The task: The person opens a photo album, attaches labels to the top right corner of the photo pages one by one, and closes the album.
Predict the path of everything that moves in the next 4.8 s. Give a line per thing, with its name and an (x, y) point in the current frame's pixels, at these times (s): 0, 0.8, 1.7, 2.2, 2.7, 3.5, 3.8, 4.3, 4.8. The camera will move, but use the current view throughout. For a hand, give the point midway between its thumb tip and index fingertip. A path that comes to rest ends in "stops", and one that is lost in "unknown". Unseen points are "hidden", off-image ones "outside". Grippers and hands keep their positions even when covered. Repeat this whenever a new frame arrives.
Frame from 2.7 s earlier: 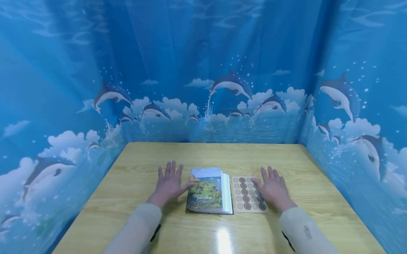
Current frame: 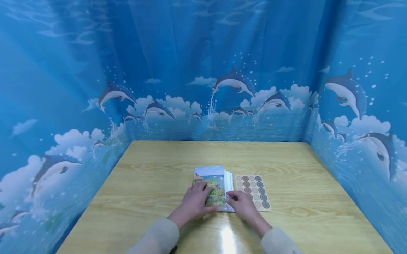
photo album: (212, 190) (212, 188) (211, 187) (209, 187) (208, 186) (199, 187) (196, 186) stops
left hand: (215, 199) (213, 196) (207, 192) (200, 189) (190, 185) (167, 187) (161, 191) (155, 196) (152, 201)

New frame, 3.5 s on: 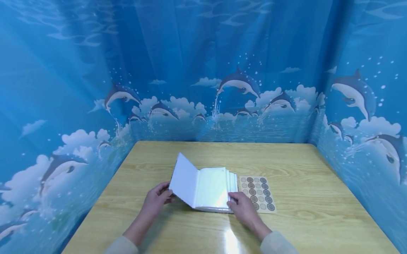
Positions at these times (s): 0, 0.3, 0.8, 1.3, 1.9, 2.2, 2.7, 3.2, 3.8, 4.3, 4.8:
left hand: (171, 188) (165, 191) (160, 196) (156, 201) (165, 193) (189, 190) (211, 197) (214, 200) (215, 200) (213, 199) (211, 197)

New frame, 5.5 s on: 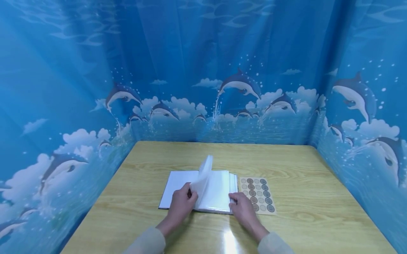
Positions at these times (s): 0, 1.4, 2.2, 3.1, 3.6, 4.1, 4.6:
left hand: (195, 192) (163, 198) (185, 194) (216, 202) stops

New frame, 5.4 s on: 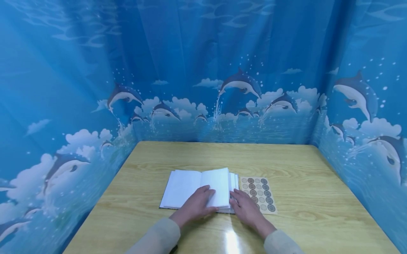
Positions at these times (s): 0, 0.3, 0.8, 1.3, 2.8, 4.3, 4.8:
left hand: (216, 201) (216, 200) (215, 201) (215, 200) (215, 199) (181, 189) (173, 194)

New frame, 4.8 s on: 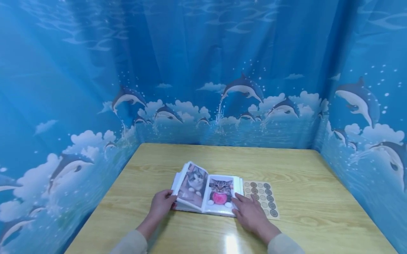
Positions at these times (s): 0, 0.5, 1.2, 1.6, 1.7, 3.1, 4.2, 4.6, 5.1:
photo album: (206, 193) (213, 195) (216, 197) stops
sheet of round stickers: (261, 200) (269, 200) stops
left hand: (175, 196) (181, 207) (183, 211) (182, 210) (181, 207) (222, 178) (258, 196) (260, 202) (260, 205)
right hand: (232, 205) (241, 206) (245, 208) (244, 207) (245, 207) (282, 190) (286, 196) (285, 198) (282, 200)

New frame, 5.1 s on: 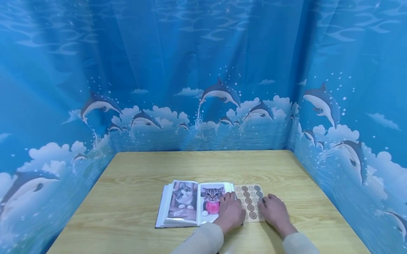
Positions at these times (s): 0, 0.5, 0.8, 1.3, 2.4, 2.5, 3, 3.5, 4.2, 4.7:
sheet of round stickers: (252, 203) (252, 203) (252, 199) (248, 189) (238, 185) (238, 184) (235, 185) (229, 184) (224, 180) (222, 180)
left hand: (241, 208) (242, 207) (245, 202) (243, 190) (232, 191) (232, 194) (232, 198) (229, 194) (225, 189) (225, 189)
right hand: (262, 201) (264, 199) (259, 197) (253, 187) (246, 182) (246, 181) (243, 181) (244, 181) (228, 192) (226, 194)

